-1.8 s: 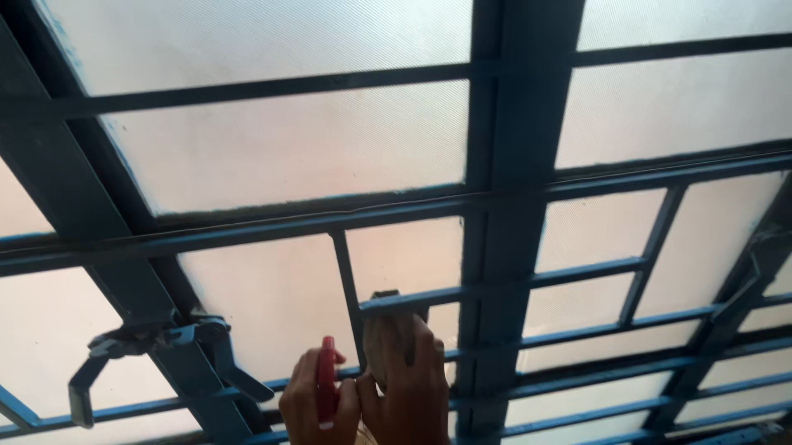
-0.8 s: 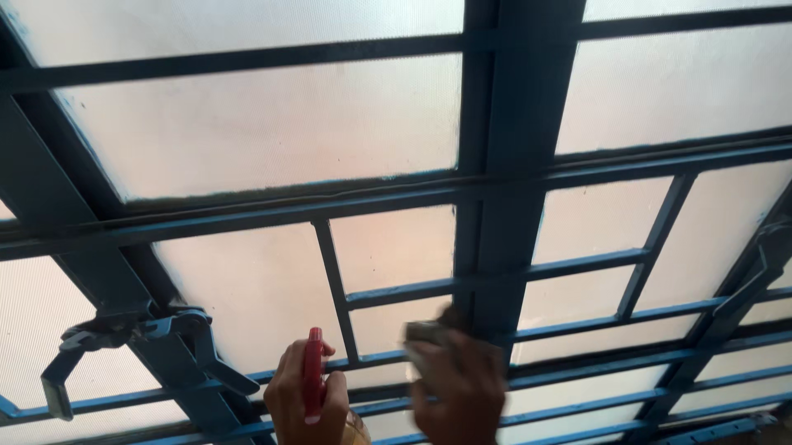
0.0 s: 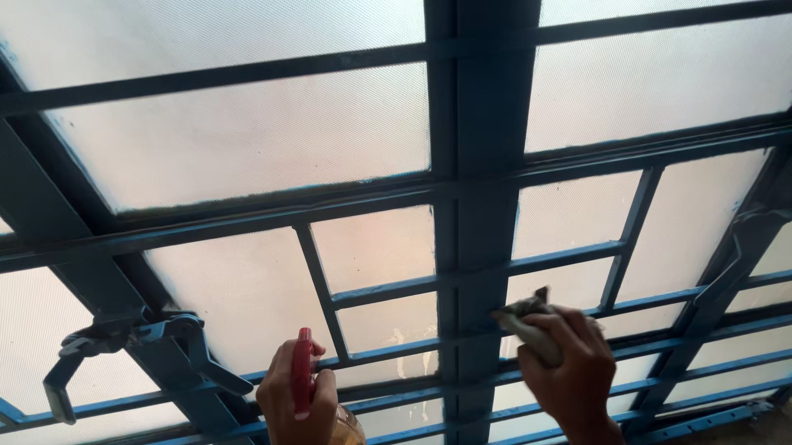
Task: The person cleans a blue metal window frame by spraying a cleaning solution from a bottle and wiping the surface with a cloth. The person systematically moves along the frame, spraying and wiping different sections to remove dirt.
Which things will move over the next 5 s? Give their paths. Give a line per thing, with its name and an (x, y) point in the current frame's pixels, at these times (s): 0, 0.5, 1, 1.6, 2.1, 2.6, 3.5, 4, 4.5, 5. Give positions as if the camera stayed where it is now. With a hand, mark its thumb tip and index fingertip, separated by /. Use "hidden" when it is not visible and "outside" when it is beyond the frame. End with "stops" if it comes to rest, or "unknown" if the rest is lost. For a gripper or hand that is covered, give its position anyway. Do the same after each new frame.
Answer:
amber spray bottle with red trigger head: (303, 399) (309, 403) (316, 411) (308, 404) (307, 393) (297, 385) (564, 389) (601, 360) (436, 327) (372, 333)
grey cleaning cloth: (526, 324) (433, 352) (389, 362) (591, 313) (515, 339) (562, 335) (673, 322) (670, 324) (674, 260) (578, 245)
left hand: (322, 373)/(313, 348) (326, 374)/(317, 351) (329, 371)/(321, 353) (325, 368)/(318, 348) (320, 354)/(317, 359) (309, 355)/(309, 349) (581, 350)/(566, 320) (604, 309)/(608, 297) (439, 276)/(425, 248) (378, 284)/(370, 263)
right hand: (519, 342)/(527, 316) (413, 369)/(426, 355) (381, 393)/(386, 352) (585, 315)/(601, 293) (510, 342)/(526, 322) (554, 340)/(572, 320) (662, 324)/(674, 309) (658, 327)/(676, 311) (679, 284)/(698, 233) (565, 256)/(581, 229)

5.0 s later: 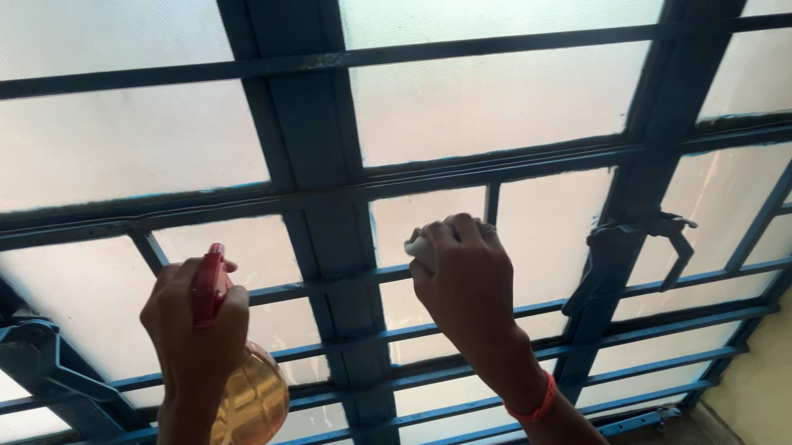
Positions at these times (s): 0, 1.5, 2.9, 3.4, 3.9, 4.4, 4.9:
amber spray bottle with red trigger head: (220, 334) (214, 324) (214, 344) (215, 345) (221, 341) (205, 339) (203, 346)
grey cleaning cloth: (424, 248) (414, 258) (443, 311) (416, 308) (473, 306) (505, 240) (501, 247)
left hand: (232, 286)/(223, 267) (242, 299)/(224, 272) (244, 315)/(229, 285) (243, 313)/(231, 285) (243, 310)/(235, 289) (239, 310)/(222, 285) (237, 315)/(225, 289)
right hand: (414, 258)/(425, 234) (400, 280)/(403, 243) (428, 335)/(441, 296) (388, 330)/(395, 296) (465, 316)/(485, 293) (501, 243)/(519, 219) (473, 256)/(504, 230)

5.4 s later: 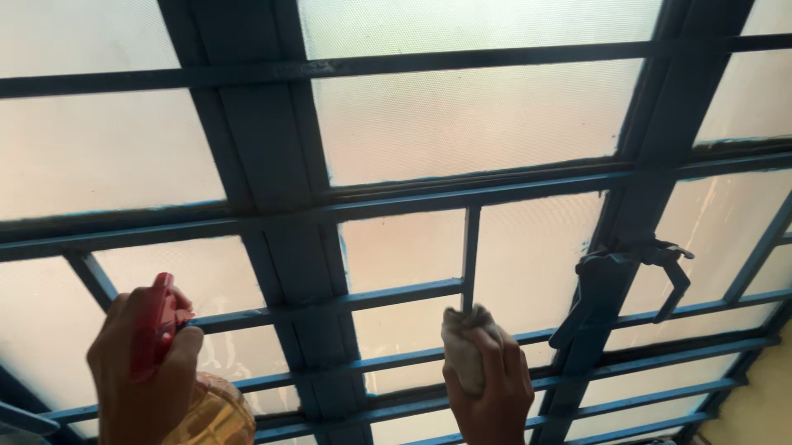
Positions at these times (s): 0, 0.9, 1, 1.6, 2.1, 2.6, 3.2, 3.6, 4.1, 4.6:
amber spray bottle with red trigger head: (155, 368) (165, 378) (168, 383) (102, 431) outside (121, 440) (131, 439) (138, 432) (131, 438) (124, 440)
grey cleaning cloth: (468, 342) (343, 384) (362, 372) (323, 375) (242, 376) (178, 383) (258, 375) (172, 372) (219, 329) (134, 332)
left hand: (190, 328)/(180, 297) (191, 333)/(182, 306) (187, 331)/(179, 305) (135, 395)/(128, 350) (111, 414)/(102, 377) (144, 413)/(130, 380) (157, 411)/(138, 376) (159, 414)/(144, 380) (158, 417)/(138, 376) (155, 410)/(133, 379)
right hand: (449, 357)/(470, 326) (334, 414)/(337, 372) (360, 406)/(357, 367) (299, 401)/(319, 362) (233, 375)/(263, 350) (158, 402)/(180, 358) (254, 357)/(295, 343) (147, 373)/(192, 347) (220, 333)/(208, 300) (127, 345)/(132, 298)

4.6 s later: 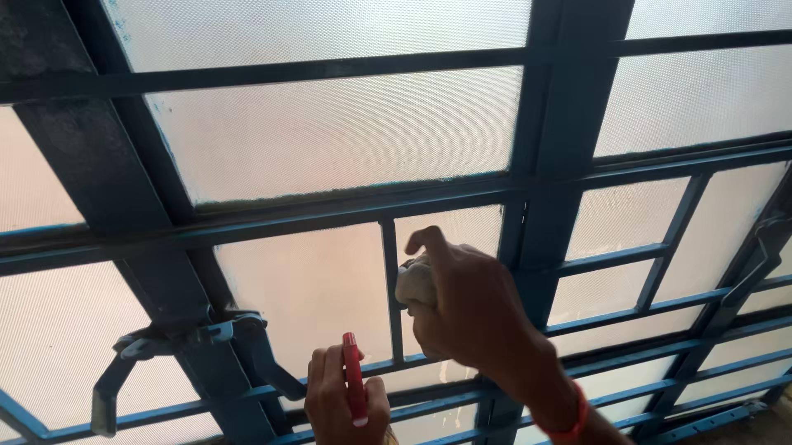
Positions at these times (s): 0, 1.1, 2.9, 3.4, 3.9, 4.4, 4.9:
amber spray bottle with red trigger head: (356, 398) (350, 396) hidden hidden hidden (285, 396) (329, 408)
grey cleaning cloth: (417, 287) (492, 297) (709, 232) (678, 307) (690, 267) (656, 313) (555, 342)
right hand: (413, 299)/(409, 257) (496, 292)/(507, 264) (700, 239)/(738, 209) (672, 304)/(701, 282) (681, 267)/(720, 241) (641, 332)/(656, 315) (538, 361)/(550, 340)

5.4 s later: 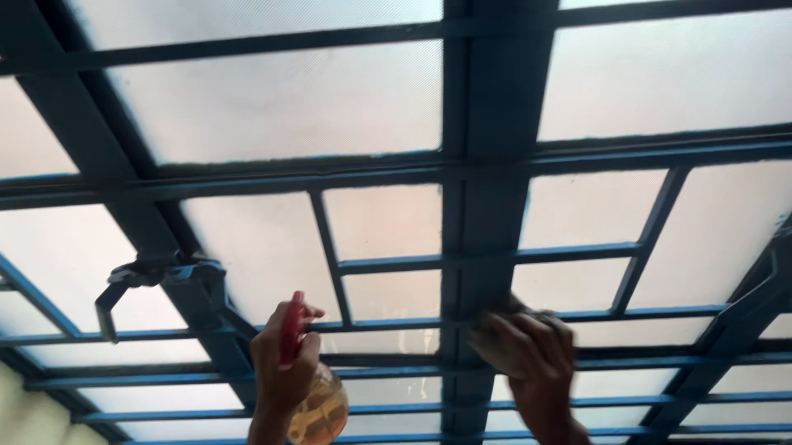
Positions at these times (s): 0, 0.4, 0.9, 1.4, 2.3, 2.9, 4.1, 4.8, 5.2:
amber spray bottle with red trigger head: (295, 361) (329, 406) (367, 418) (214, 407) (130, 380) (158, 367) (161, 376) stops
grey cleaning cloth: (505, 334) (447, 327) (527, 331) (418, 332) (377, 332) (411, 333) (310, 373) (373, 355) (249, 367)
left hand: (310, 332)/(311, 308) (344, 376)/(337, 348) (384, 385)/(378, 363) (240, 390)/(231, 363) (149, 352)/(138, 325) (178, 342)/(160, 316) (181, 342)/(165, 321) (191, 349)/(169, 322) (183, 344)/(165, 319)
right hand: (497, 342)/(498, 314) (440, 345)/(437, 312) (522, 339)/(520, 315) (409, 351)/(407, 321) (371, 357)/(370, 314) (392, 359)/(405, 307) (299, 393)/(273, 375) (348, 351)/(391, 343) (241, 388)/(250, 348)

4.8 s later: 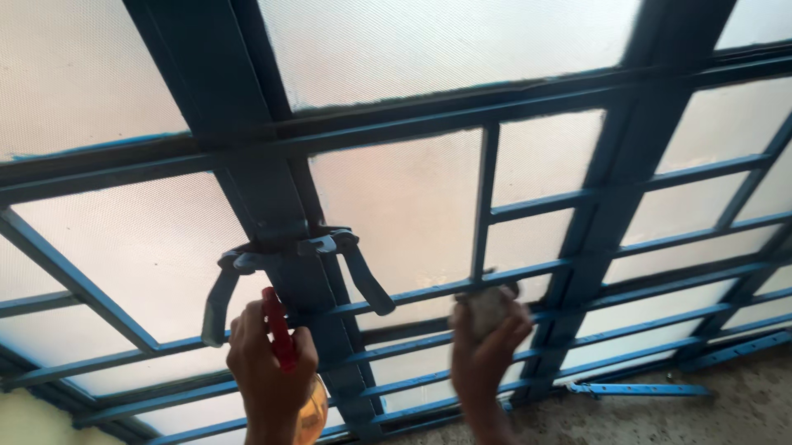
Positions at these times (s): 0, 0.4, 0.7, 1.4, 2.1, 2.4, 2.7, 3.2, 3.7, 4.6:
amber spray bottle with red trigger head: (288, 362) (284, 361) (281, 361) (286, 357) (279, 361) (279, 364) (284, 358) (287, 355) (281, 356) (254, 362)
grey cleaning cloth: (488, 309) (357, 341) (395, 345) (484, 351) (443, 358) (527, 346) (494, 348) (367, 377) (536, 382) (419, 392)
left hand: (303, 329)/(275, 302) (294, 325)/(270, 301) (291, 326)/(273, 303) (296, 324)/(274, 299) (288, 325)/(276, 311) (290, 328)/(278, 311) (294, 324)/(279, 307) (291, 323)/(278, 309) (288, 320)/(276, 310) (262, 326)/(256, 309)
right hand: (459, 309)/(503, 294) (352, 365)/(356, 321) (403, 374)/(409, 338) (460, 358)/(505, 344) (449, 376)/(454, 345) (520, 358)/(549, 329) (480, 363)/(501, 336) (361, 380)/(371, 371) (538, 378)/(553, 374) (423, 404)/(432, 377)

